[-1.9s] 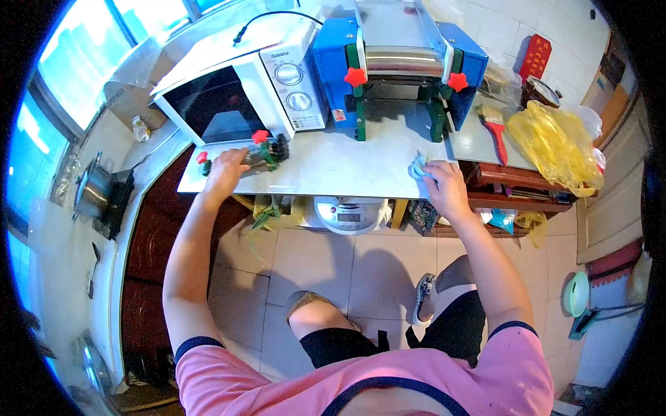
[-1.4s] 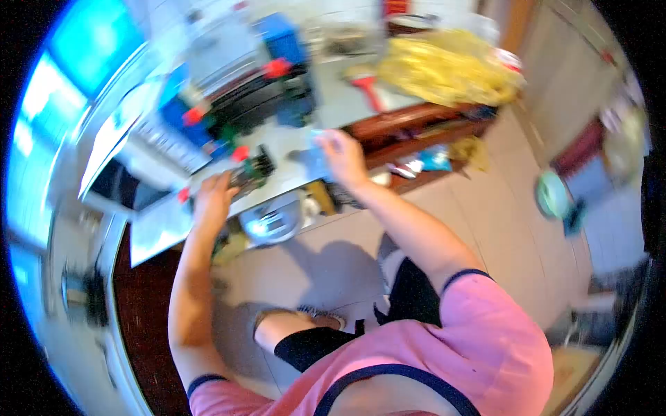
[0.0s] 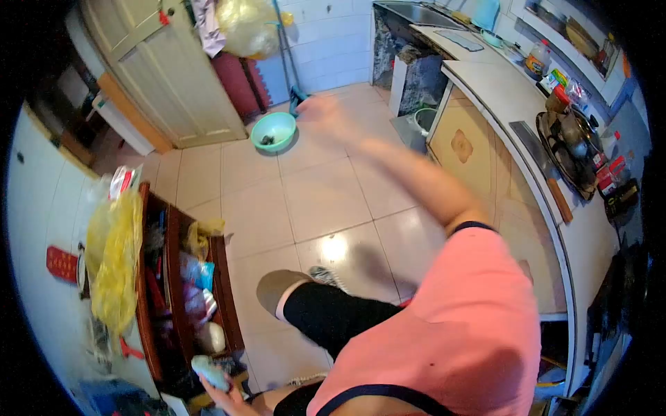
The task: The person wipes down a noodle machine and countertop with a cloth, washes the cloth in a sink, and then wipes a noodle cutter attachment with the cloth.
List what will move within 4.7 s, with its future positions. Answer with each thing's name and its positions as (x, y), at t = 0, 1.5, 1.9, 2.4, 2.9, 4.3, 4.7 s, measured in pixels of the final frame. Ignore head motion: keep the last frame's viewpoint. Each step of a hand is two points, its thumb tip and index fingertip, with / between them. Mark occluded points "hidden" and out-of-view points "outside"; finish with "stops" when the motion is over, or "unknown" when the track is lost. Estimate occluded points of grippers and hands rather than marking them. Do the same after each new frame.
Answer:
light blue cloth: (210, 371) (245, 365) (221, 410) outside outside outside outside
silvery blue mesh scouring cloth: hidden hidden (183, 337) outside outside outside outside
left hand: (198, 375)/(201, 366) (227, 362)/(224, 358) (209, 408)/(188, 402) outside outside stops
right hand: (304, 123)/(300, 111) (372, 70)/(374, 61) (168, 322)/(156, 304) outside outside outside outside

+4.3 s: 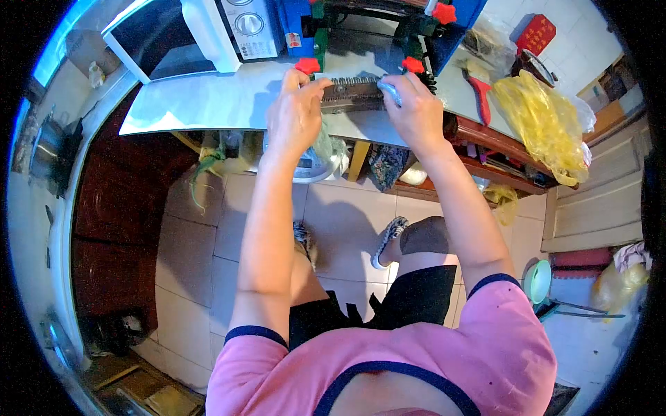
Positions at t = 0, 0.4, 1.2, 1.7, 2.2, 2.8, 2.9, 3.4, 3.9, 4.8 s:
silvery blue mesh scouring cloth: (390, 94) (386, 102) (388, 100) (356, 101) (335, 109) (394, 103) (363, 105) (389, 114) (358, 121) (390, 106)
left hand: (315, 95)/(326, 86) (320, 92)/(326, 85) (324, 94)/(331, 85) (323, 94)/(330, 86) (320, 95)/(330, 85) (339, 99)/(331, 89) (337, 98)/(330, 89) stops
right hand: (387, 93)/(387, 86) (379, 106)/(380, 98) (384, 97)/(385, 89) (352, 101)/(355, 93) (331, 112)/(331, 97) (389, 101)/(397, 91) (356, 107)/(362, 98) (387, 113)/(387, 108) (358, 124)/(357, 115) (387, 119)/(388, 101)

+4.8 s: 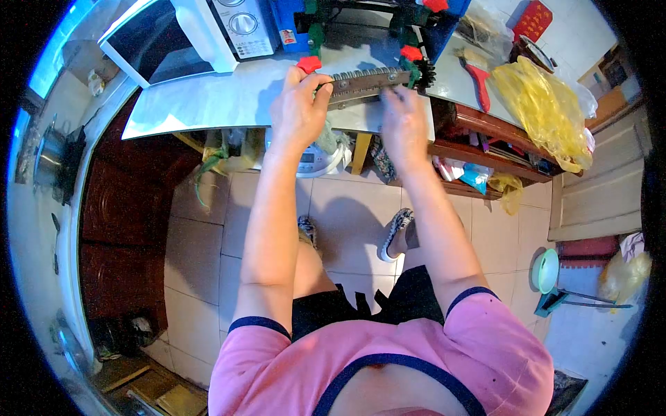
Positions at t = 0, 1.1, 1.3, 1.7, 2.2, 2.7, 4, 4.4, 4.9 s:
silvery blue mesh scouring cloth: (387, 97) hidden hidden (347, 111) (412, 106) (404, 106) (417, 104) (428, 108) (424, 106)
left hand: (329, 90)/(327, 83) (323, 86)/(321, 80) (324, 88)/(324, 81) (323, 86)/(325, 80) (324, 89)/(323, 83) (323, 89)/(323, 82) (318, 89)/(319, 83) (319, 89)/(320, 82) (315, 93)/(315, 84)
right hand: (385, 110)/(385, 92) (372, 118)/(373, 110) (354, 125)/(347, 110) (347, 126)/(344, 112) (412, 111)/(411, 99) (408, 110)/(408, 97) (418, 101)/(416, 95) (427, 102)/(427, 94) (417, 99)/(416, 91)

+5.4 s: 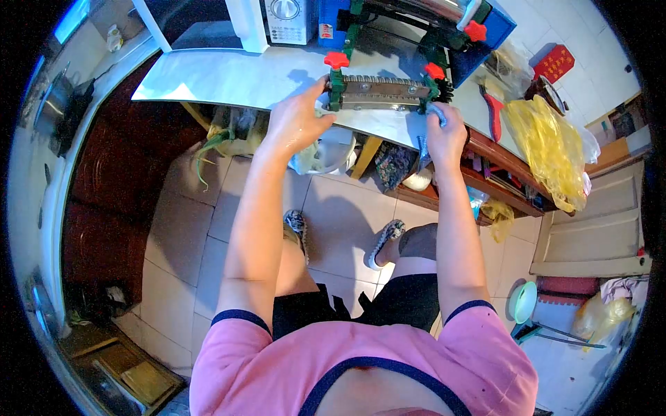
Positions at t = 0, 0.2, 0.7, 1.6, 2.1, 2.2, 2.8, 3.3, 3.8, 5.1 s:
silvery blue mesh scouring cloth: (434, 120) (426, 121) (334, 120) (369, 146) (352, 127) (391, 155) (422, 137) (430, 129) (444, 130) (399, 100)
left hand: (331, 118)/(321, 79) (332, 118)/(323, 82) (320, 119)/(325, 86) (329, 120)/(329, 83) (327, 117)/(329, 84) (339, 119)/(331, 85) (341, 115)/(328, 97) stops
right hand: (432, 113)/(434, 104) (423, 119)/(425, 108) (332, 124)/(328, 109) (367, 137)/(362, 125) (357, 127)/(350, 116) (407, 131)/(403, 120) (429, 125)/(425, 111) (438, 110)/(436, 96) (444, 112)/(441, 101) (400, 98)/(396, 88)

